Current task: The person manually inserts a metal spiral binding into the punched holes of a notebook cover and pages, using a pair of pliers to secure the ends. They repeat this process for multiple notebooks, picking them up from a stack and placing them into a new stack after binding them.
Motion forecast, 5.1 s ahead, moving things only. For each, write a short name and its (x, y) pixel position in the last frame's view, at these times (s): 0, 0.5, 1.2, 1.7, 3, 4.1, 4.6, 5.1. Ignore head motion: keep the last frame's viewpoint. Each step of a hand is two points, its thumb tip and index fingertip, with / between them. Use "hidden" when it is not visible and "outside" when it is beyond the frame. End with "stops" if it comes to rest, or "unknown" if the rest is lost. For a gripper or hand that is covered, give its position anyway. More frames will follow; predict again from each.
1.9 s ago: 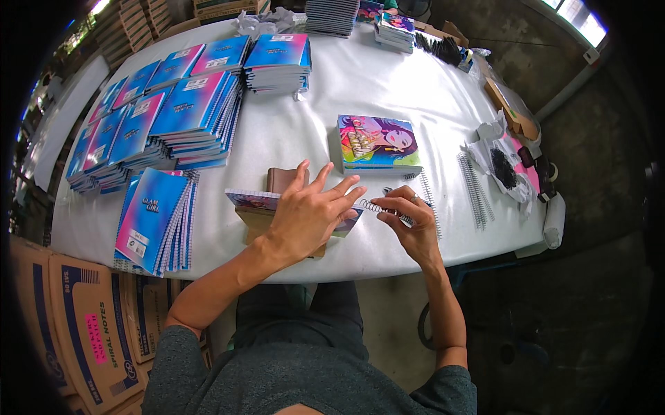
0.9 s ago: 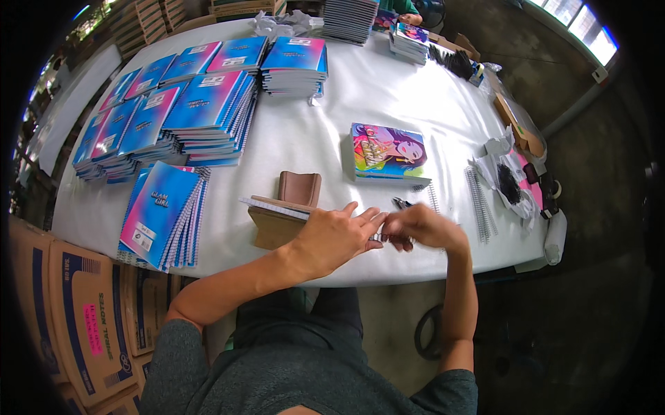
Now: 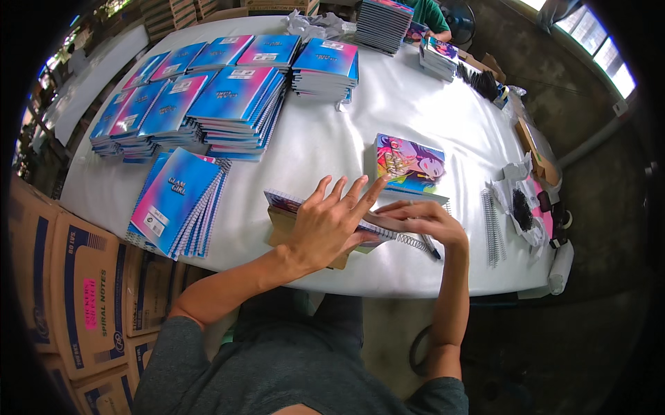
Glam Girl notebook: (330, 220) (336, 219) (332, 222) (321, 221) (306, 201) (305, 197) (159, 147) (131, 175)
metal spiral coil: (407, 240) (398, 235) (383, 226) (360, 220) (322, 182) (347, 217) (188, 117) hidden
blue-handled pliers: (430, 247) (430, 247) (430, 247) (430, 247) (430, 247) (339, 269) (404, 215) (408, 218)
brown rubber pad: (387, 222) (370, 215) (346, 203) (339, 197) hidden (319, 192) stops
left hand: (367, 239)/(383, 176) (359, 238)/(370, 173) (337, 229)/(341, 164) (313, 218)/(312, 153) (279, 165)/(300, 157) (331, 242)/(344, 210) (126, 168)/(151, 119) (112, 127)/(141, 100)
right hand: (404, 230)/(384, 218) (384, 216)/(370, 212) (370, 204)/(346, 201) (357, 200)/(333, 199) (348, 204)/(347, 186) (340, 279)/(337, 258) (402, 214)/(408, 191) (173, 191)/(160, 165)

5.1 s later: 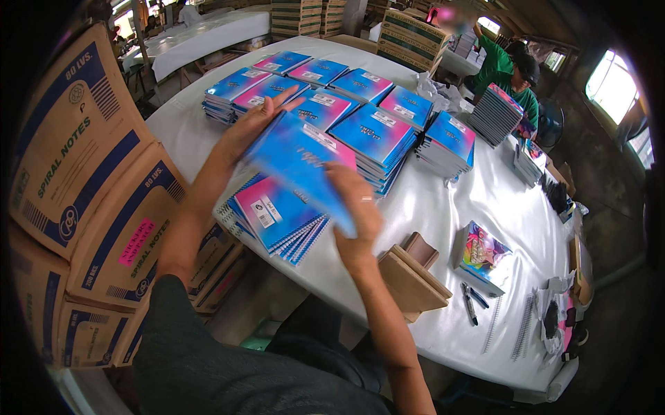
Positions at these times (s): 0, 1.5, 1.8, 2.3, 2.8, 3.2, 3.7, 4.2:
Glam Girl notebook: (301, 166) (281, 193) stops
Glam Girl notebook: (485, 256) (497, 254) (484, 267) (431, 277) (444, 282) (412, 262) (411, 262) (416, 273)
metal spiral coil: (492, 324) (492, 324) (492, 324) (492, 324) (509, 337) (488, 317) (472, 309) (474, 334)
left hand: (273, 102)/(302, 94) (442, 238)/(447, 195) (439, 241)/(444, 232) (396, 272)/(393, 219) (430, 274)/(439, 214) (451, 303)/(472, 282) (451, 304)/(473, 286) (459, 324)/(472, 294)
right hand: (324, 201)/(330, 174) (520, 265)/(521, 273) (487, 304)/(494, 304) (422, 315)/(443, 299) (510, 320)/(518, 310) (471, 312)/(476, 299) (461, 318)/(469, 315) (444, 270)/(447, 259)

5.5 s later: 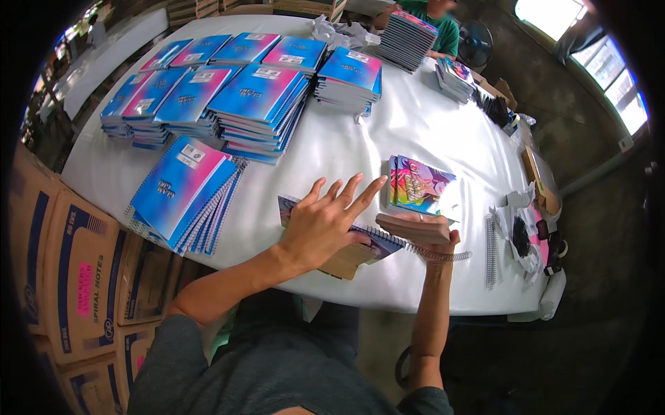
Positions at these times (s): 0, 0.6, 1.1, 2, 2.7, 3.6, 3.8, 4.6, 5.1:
Glam Girl notebook: (353, 237) (357, 234) (346, 232) (338, 222) (326, 207) (327, 202) (325, 202) (260, 161) (184, 183)
metal spiral coil: (421, 251) (396, 241) (364, 230) (334, 213) (367, 240) (372, 233) (367, 236) (241, 152) (197, 209)
blue-handled pliers: (424, 236) (424, 236) (424, 236) (424, 236) (418, 234) (394, 284) (364, 283) (404, 249) (411, 262)
brown rubber pad: (412, 228) (389, 214) (358, 206) (320, 194) (337, 200) stops
left hand: (365, 243)/(382, 178) (348, 235)/(357, 168) (327, 222)/(324, 153) (310, 208)/(285, 149) (331, 266)/(355, 233) (348, 252)/(364, 222) (345, 251)/(358, 220) (244, 173)/(246, 123) (184, 245)/(188, 197)
right hand: (450, 231)/(411, 227) (411, 216)/(373, 214) (398, 202)/(360, 201) (339, 193)/(329, 194) (415, 241)/(419, 224) (381, 290)/(391, 268) (352, 284)/(370, 261) (401, 255)/(412, 242) (451, 195)/(460, 199)

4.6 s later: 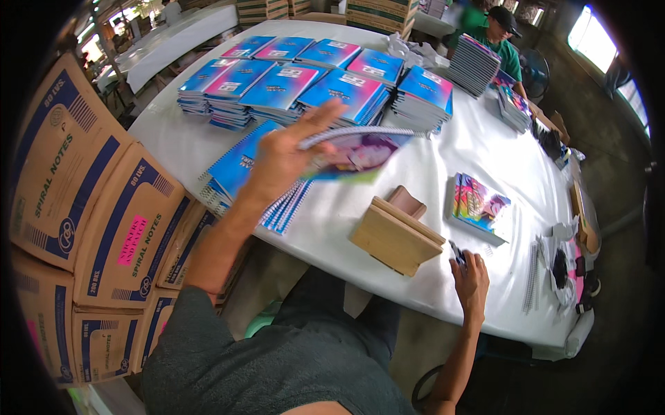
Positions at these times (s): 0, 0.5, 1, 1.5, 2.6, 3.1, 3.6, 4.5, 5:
Glam Girl notebook: (348, 153) (263, 163) (260, 168) stops
Glam Girl notebook: (481, 205) (477, 203) (486, 192) (417, 225) (433, 228) (398, 213) (390, 211) (393, 223) (408, 221)
metal spiral coil: (364, 131) (283, 185) hidden hidden hidden hidden hidden hidden hidden
metal spiral coil: hidden hidden hidden hidden (535, 240) (527, 226) (467, 253) (460, 267) (478, 261)
blue-handled pliers: (457, 254) (456, 270) stops
brown rubber pad: (405, 203) (405, 203) (405, 203) (405, 203) (405, 203) (405, 203) (405, 203) (408, 204) (478, 242)
left hand: (337, 158)/(345, 115) (255, 218)/(268, 175) (408, 191)/(404, 133) (381, 212)/(385, 176) (410, 213)/(423, 163) (449, 248)/(472, 203) (448, 251)/(464, 225) (446, 276)/(474, 239) (445, 254)/(477, 202)
right hand: (452, 262)/(463, 252) (499, 217)/(508, 222) (505, 227)/(513, 222) (423, 265)/(442, 247) (532, 244)/(537, 246) (526, 238)/(527, 226) (470, 258)/(467, 250) (410, 222)/(404, 205) (488, 254)/(471, 243)

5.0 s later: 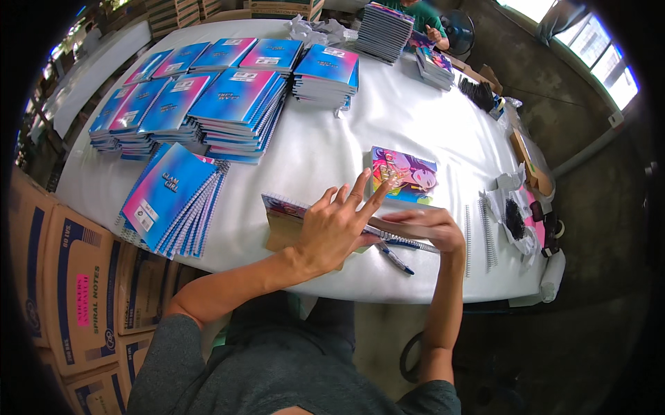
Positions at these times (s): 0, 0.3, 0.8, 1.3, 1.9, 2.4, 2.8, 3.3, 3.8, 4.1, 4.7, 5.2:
Glam Girl notebook: (317, 218) (318, 218) (336, 223) (341, 223) (327, 220) (325, 218) (314, 203) (302, 197) (298, 196) (302, 197) (193, 157) (160, 161)
metal spiral coil: (409, 243) (413, 246) (401, 234) (383, 225) (337, 213) (329, 209) (327, 186) (339, 219) (339, 214) (344, 215) (201, 145) hidden
blue-handled pliers: (395, 256) (395, 256) (395, 256) (395, 256) (395, 256) (395, 256) (395, 256) (387, 249) (379, 271) (343, 273) (399, 230) (401, 230)
brown rubber pad: (400, 226) (385, 219) (370, 209) (366, 201) (319, 191) (311, 189) (314, 191) stops
left hand: (371, 242)/(391, 179) (364, 237)/(381, 174) (345, 234)/(353, 168) (324, 226)/(328, 161) (296, 215)/(261, 149) (294, 211)/(262, 150) (278, 166)/(299, 157) (324, 248)/(332, 212) (332, 244)/(336, 211) (332, 244)/(339, 212) (158, 177)/(176, 133) (114, 128)/(149, 102)
right hand: (419, 232)/(397, 225) (405, 222)/(383, 218) (395, 212)/(369, 209) (372, 208)/(349, 203) (363, 194)/(333, 199) (331, 181)/(315, 188) (350, 212)/(344, 196) (379, 261)/(387, 243) (361, 275)/(376, 254) (339, 276)/(347, 253) (397, 235)/(404, 216) (192, 198)/(173, 166)

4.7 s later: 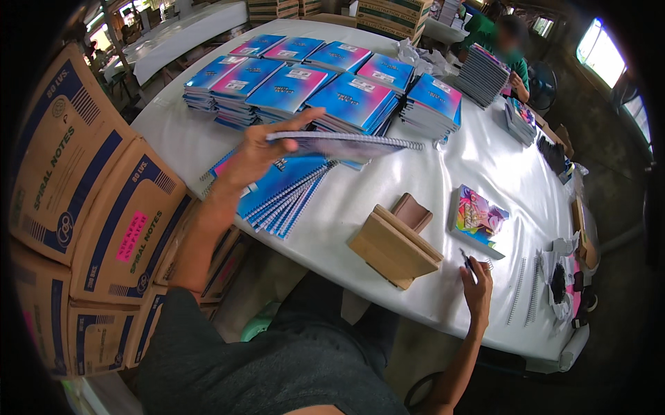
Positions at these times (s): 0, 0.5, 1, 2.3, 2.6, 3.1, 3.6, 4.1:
Glam Girl notebook: (343, 145) (295, 135) (269, 166) stops
Glam Girl notebook: (480, 218) (480, 218) (480, 218) (442, 237) (419, 238) (433, 241) (396, 222) (401, 228)
metal spiral coil: (516, 290) (516, 290) (516, 290) (516, 290) (516, 290) (524, 287) (477, 270) (506, 290)
left hand: (299, 149)/(320, 116) (246, 86)/(280, 77) (262, 136)/(269, 108) (401, 224)/(419, 208) (383, 226)/(378, 179) (420, 236)/(415, 163) (448, 271)/(469, 246) (451, 283)/(473, 256)
right hand: (464, 270)/(475, 255) (316, 180)/(312, 145) (505, 218)/(512, 216) (440, 274)/(453, 264) (415, 286)/(434, 262) (520, 263)/(521, 259) (471, 275)/(469, 271) (463, 280)/(463, 278)

